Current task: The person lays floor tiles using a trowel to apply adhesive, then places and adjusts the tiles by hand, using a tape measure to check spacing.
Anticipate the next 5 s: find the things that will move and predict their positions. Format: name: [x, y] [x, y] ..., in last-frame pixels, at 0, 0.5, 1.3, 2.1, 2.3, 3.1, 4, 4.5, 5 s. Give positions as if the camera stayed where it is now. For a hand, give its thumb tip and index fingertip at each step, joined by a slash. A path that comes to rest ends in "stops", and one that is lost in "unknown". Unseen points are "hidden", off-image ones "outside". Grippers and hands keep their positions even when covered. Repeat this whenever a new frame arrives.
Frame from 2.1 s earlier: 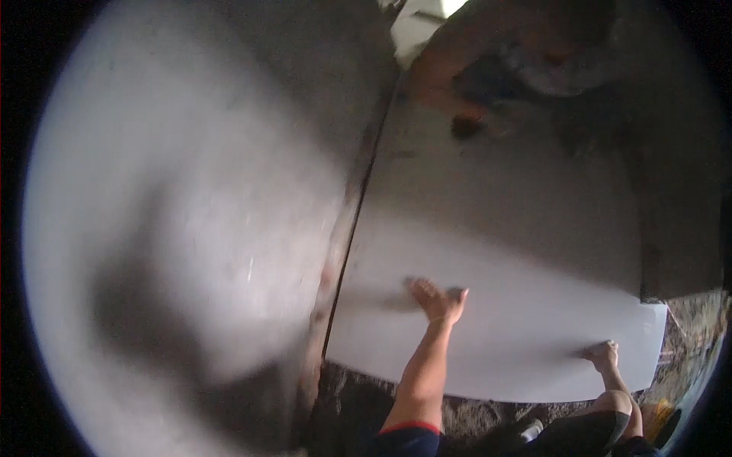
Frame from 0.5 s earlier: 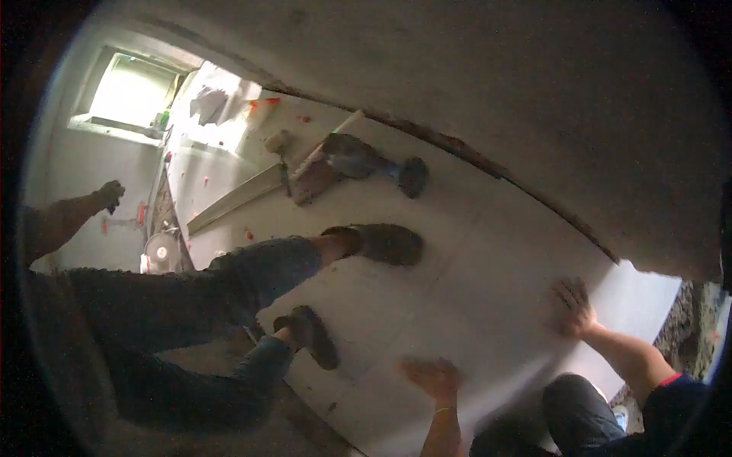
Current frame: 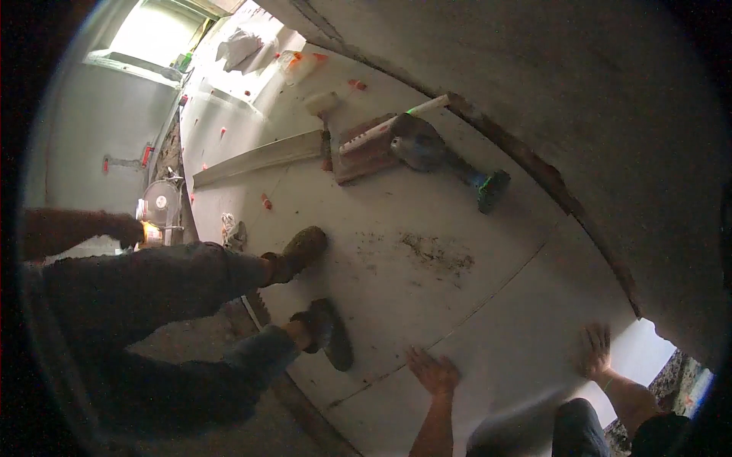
long metal straightedge: [265, 157] [265, 157] [270, 156] [377, 332] outside hidden hidden hidden outside
left hand: [439, 351]/[414, 345] [383, 295]/[359, 298] [334, 255]/[330, 235] [403, 312]/[388, 304] [483, 320]/[482, 290] [624, 452]/[632, 398] unknown
right hand: [577, 359]/[584, 334] [536, 335]/[540, 304] [316, 160]/[318, 144] [351, 366]/[341, 342] [417, 412]/[405, 385] [639, 428]/[640, 413] unknown

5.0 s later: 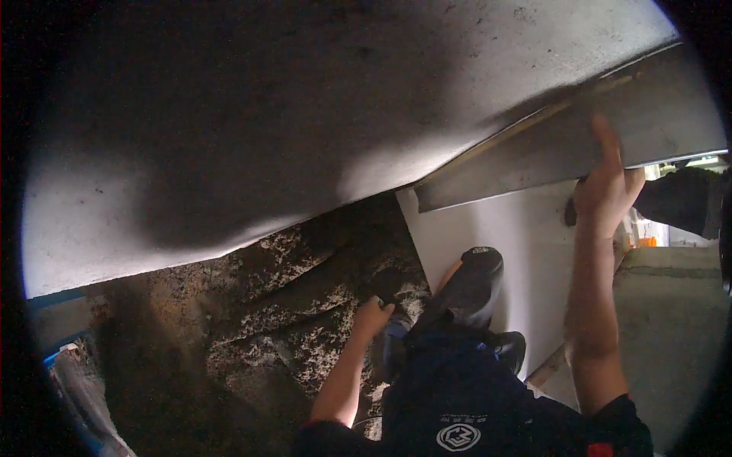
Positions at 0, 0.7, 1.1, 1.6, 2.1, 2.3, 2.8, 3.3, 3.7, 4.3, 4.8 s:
long metal straightedge: [578, 135] [616, 115] [657, 128] [659, 319] [87, 339] [116, 315] hidden hidden hidden hidden hidden
left hand: [393, 307]/[374, 300] [399, 298]/[384, 288] [483, 281]/[465, 214] [511, 385]/[446, 450] [254, 303]/[186, 361] [259, 297]/[195, 321] [500, 279]/[484, 246] [507, 259]/[505, 235] [541, 261]/[545, 242] [555, 266]/[558, 241] [542, 265]/[549, 244]
right hand: [595, 134]/[599, 113] [552, 132]/[552, 130] [628, 220]/[617, 200] outside/[610, 404] [537, 306]/[528, 284] [528, 309]/[520, 300] [519, 355]/[517, 352] [502, 373]/[498, 370] [563, 330]/[561, 331] [602, 291]/[603, 289] [618, 288]/[618, 290]

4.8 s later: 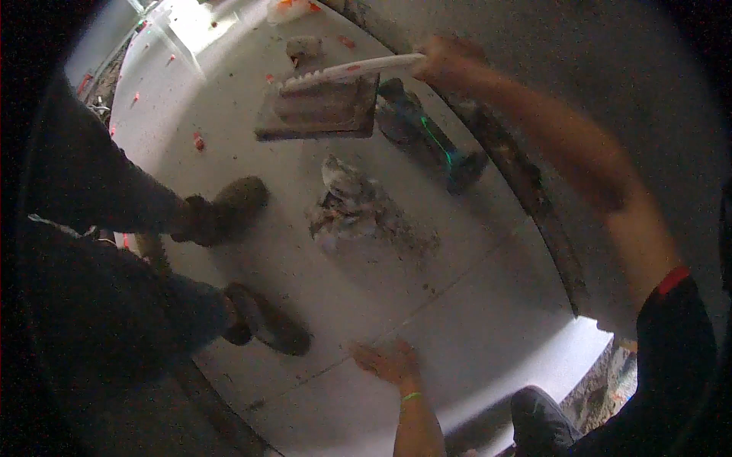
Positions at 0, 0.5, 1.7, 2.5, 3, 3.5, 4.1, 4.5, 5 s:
rectangular tile-beating float with white handle: [318, 106] [524, 321] [574, 345] [550, 357] [509, 311] [509, 288] [501, 313] [501, 328] [470, 362]
left hand: [395, 340]/[356, 344] [410, 341]/[379, 338] [425, 364]/[400, 363] [428, 367]/[401, 367] [434, 363]/[408, 361] [435, 354]/[407, 347] [447, 353]/[417, 347] [403, 402]/[375, 399] [388, 423]/[364, 425]
right hand: [417, 80]/[421, 73] [551, 363]/[550, 355] [577, 372]/[564, 382] [561, 386]/[548, 389] [532, 339]/[526, 348] [530, 329]/[522, 336] [524, 345]/[519, 351] [522, 352]/[520, 339] [493, 384]/[491, 373]

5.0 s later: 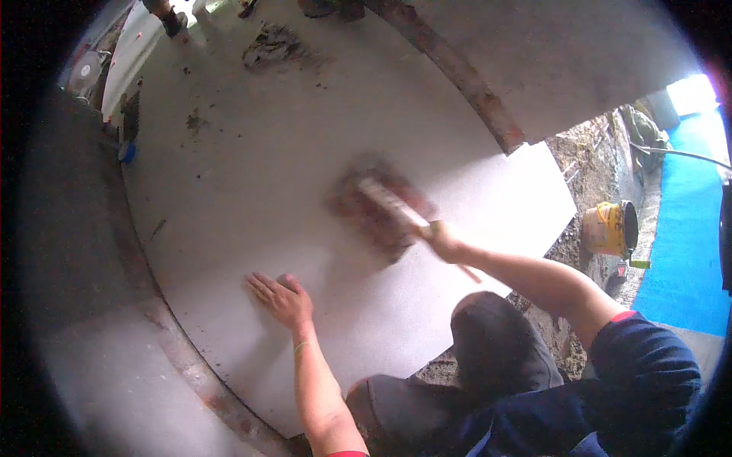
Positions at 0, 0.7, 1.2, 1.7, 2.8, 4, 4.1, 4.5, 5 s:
rectangular tile-beating float with white handle: [381, 208] [538, 216] [426, 215] [321, 184] [189, 268] [202, 251] [228, 240] [343, 173] [386, 115]
left hand: [282, 279]/[253, 276] [319, 340]/[285, 345] [277, 292]/[245, 297] [256, 311]/[228, 327] unknown
right hand: [412, 236]/[414, 236] [555, 233]/[551, 252] [463, 211]/[480, 232] [377, 174]/[389, 187] [194, 252]/[224, 248] [240, 244]/[273, 242] [267, 233]/[295, 226] [361, 169]/[375, 189] [411, 137]/[413, 158]

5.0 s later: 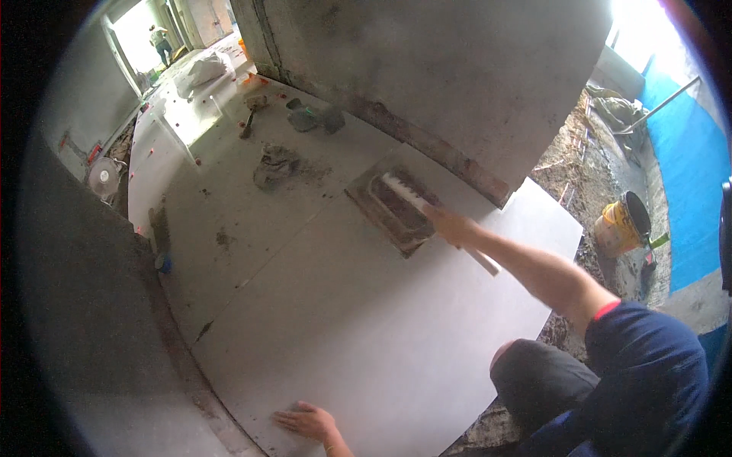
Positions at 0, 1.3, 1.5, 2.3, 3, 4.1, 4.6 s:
rectangular tile-beating float with white handle: [397, 205] [272, 306] [269, 350] [337, 327] [332, 337] stops
ruler gauge with round blue base: [162, 263] [162, 263] [162, 263] [162, 263] [162, 263] [176, 271] [259, 418]
left hand: [297, 405]/[275, 415] [313, 390]/[289, 403] unknown
right hand: [424, 217]/[431, 235] [316, 295]/[340, 301] [281, 336]/[314, 341] [362, 300]/[382, 296] [314, 269]/[304, 253] [322, 287]/[311, 268] [305, 281]/[297, 259]

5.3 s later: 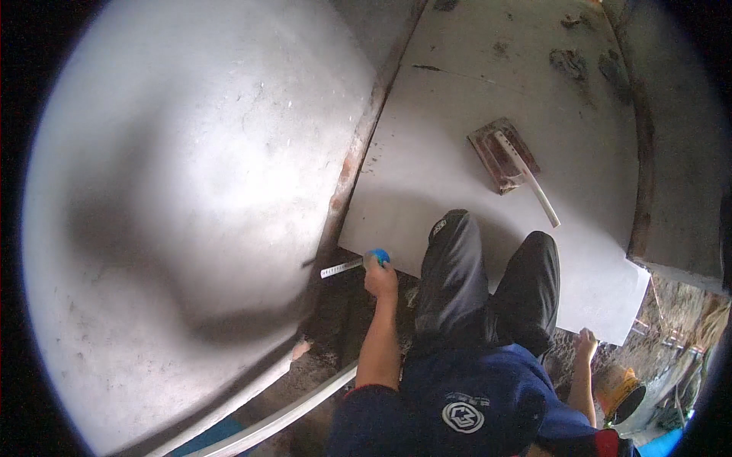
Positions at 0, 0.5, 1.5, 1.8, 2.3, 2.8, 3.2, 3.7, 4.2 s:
rectangular tile-beating float with white handle: [503, 154] [503, 154] [503, 154] [503, 154] [503, 154] [503, 154] [503, 154] [486, 148] [544, 173]
ruler gauge with round blue base: [376, 259] [367, 232] [362, 227] [447, 191] [602, 272] [603, 244] [593, 301] [605, 313] [605, 313]
left hand: [397, 248]/[389, 244] [385, 237]/[374, 233] [372, 230]/[349, 235] [437, 200]/[419, 186] [574, 284]/[587, 262] [576, 255]/[588, 233] [581, 301]/[602, 279] [501, 135]/[482, 117] [487, 184]/[475, 167]
right hand: [592, 330]/[589, 329] [572, 339]/[568, 339] [579, 307]/[575, 309] [560, 260]/[571, 237] [584, 296]/[589, 294] [623, 333]/[634, 341] [585, 310]/[578, 310] [573, 311]/[567, 312] [549, 207]/[548, 212]

